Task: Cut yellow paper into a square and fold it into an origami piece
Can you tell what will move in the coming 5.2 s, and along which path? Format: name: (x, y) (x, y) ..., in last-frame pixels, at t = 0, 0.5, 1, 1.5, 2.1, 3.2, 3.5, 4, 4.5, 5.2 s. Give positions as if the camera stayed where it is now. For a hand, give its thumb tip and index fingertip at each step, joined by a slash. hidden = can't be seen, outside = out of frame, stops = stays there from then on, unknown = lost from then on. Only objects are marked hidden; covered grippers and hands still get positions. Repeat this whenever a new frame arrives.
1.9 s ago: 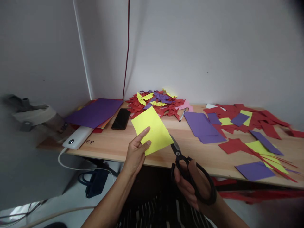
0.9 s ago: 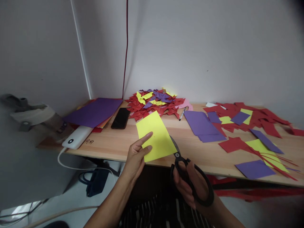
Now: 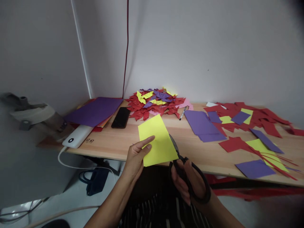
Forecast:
black scissors: (183, 165) (183, 165) (183, 166) (183, 165) (181, 166) (181, 166) (179, 166) (184, 156) (180, 154) (176, 160)
yellow paper piece: (157, 141) (156, 142) (157, 144) (156, 144) (154, 145) (152, 146) (152, 148) (153, 143) (153, 141) (150, 137)
left hand: (152, 146)/(152, 138) (151, 146)/(151, 139) (151, 148)/(151, 140) (151, 148)/(151, 140) (149, 148)/(150, 141) (144, 146)/(146, 138) (146, 147)/(148, 139) (151, 161)/(150, 139) (154, 160)/(152, 141) (140, 140)/(148, 141)
right hand: (184, 157)/(172, 178) (187, 157)/(169, 176) (189, 157)/(167, 177) (182, 157)/(167, 176) (186, 157)/(166, 178) (180, 158)/(158, 174) (182, 156)/(159, 181) (185, 144)/(165, 165) (183, 142)/(164, 160) (180, 148)/(160, 171)

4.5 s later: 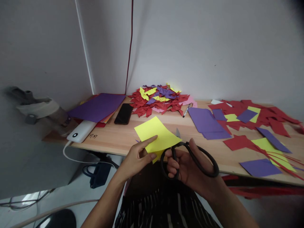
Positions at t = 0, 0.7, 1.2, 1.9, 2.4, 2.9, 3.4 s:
black scissors: (184, 150) (179, 156) (178, 157) (178, 155) (179, 155) (182, 158) (183, 157)
yellow paper piece: (156, 137) (153, 134) (152, 134) (153, 140) (153, 141) (156, 141) (158, 150)
yellow paper sheet: hidden (154, 148) (154, 150) (152, 153) (153, 155) (155, 158) hidden
left hand: (157, 156)/(155, 137) (144, 136)/(151, 137) (141, 138)/(148, 139) (143, 143)/(151, 145) (144, 144)/(152, 146) (138, 144)/(154, 146) (153, 148)/(156, 146)
right hand: (187, 138)/(168, 156) (184, 145)/(163, 166) (182, 146)/(162, 171) (186, 145)/(160, 163) (187, 148)/(165, 167) (184, 151)/(171, 173) (188, 152)/(174, 177)

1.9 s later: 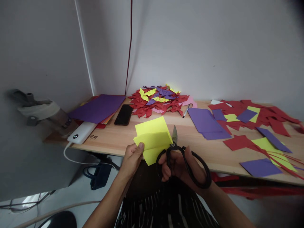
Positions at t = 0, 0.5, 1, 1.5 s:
yellow paper piece: (153, 141) (154, 142) (156, 141) (158, 151)
left hand: (144, 144)/(152, 146) (145, 145)/(153, 147) (138, 145)/(154, 146) (153, 149)/(156, 147)
right hand: (186, 146)/(160, 164) (187, 149)/(166, 167) (184, 151)/(171, 174) (188, 153)/(175, 177)

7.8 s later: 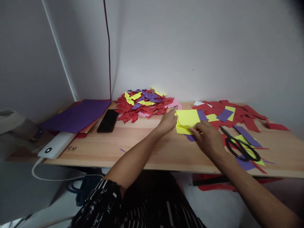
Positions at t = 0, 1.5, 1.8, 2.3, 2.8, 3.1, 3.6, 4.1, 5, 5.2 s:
yellow paper piece: (187, 121) (149, 127) (152, 117) (149, 133) (151, 131) (151, 131) (151, 141) (150, 143) stops
left hand: (177, 117)/(178, 113) (142, 122)/(142, 122) (140, 117)/(142, 118) (138, 141)/(142, 142) (148, 143)/(145, 146) (146, 138)/(145, 142) (144, 150)/(151, 146) (145, 155)/(153, 149) stops
right hand: (190, 129)/(194, 133) (161, 119)/(163, 123) (164, 115)/(165, 117) (165, 138)/(162, 138) (166, 134)/(166, 136) (164, 131)/(167, 135) (165, 140)/(169, 144) stops

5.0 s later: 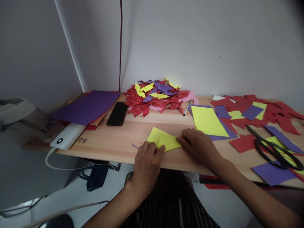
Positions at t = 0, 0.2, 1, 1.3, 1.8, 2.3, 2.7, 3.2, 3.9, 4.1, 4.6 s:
left hand: (158, 152)/(164, 147) (157, 152)/(164, 146) (157, 152)/(163, 145) (157, 152)/(162, 146) (158, 152)/(164, 145) (161, 154)/(167, 146) (173, 166)/(172, 150) (162, 170)/(160, 153) (159, 169)/(160, 153) stops
right hand: (180, 138)/(186, 143) (180, 137)/(186, 143) (183, 135)/(185, 139) (184, 145)/(176, 139) (177, 165)/(174, 149) (182, 162)/(182, 148) (183, 161)/(182, 149) (182, 162)/(180, 147) (178, 161)/(179, 144) (160, 166)/(156, 145) (171, 157)/(170, 139)

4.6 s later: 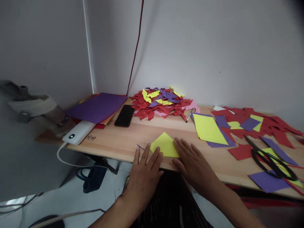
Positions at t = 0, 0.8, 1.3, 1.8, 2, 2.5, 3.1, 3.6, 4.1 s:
yellow paper piece: (166, 146) (168, 152) (169, 150) (170, 145) (170, 146) (170, 145) (171, 145) (167, 148) (181, 156)
left hand: (160, 169)/(162, 155) (163, 161)/(166, 152) (162, 149)/(164, 138) (165, 159)/(166, 145) (164, 154)/(165, 141) (166, 156)/(168, 141) (157, 169)/(165, 157) (154, 168)/(164, 162) (161, 174)/(171, 169)
right hand: (174, 159)/(173, 143) (168, 181)/(168, 160) (167, 178)/(167, 158) (164, 172)/(166, 155) (164, 173)/(166, 154) (164, 172)/(166, 155) (159, 171)/(158, 151) (162, 145)/(161, 135) (183, 182)/(172, 163)

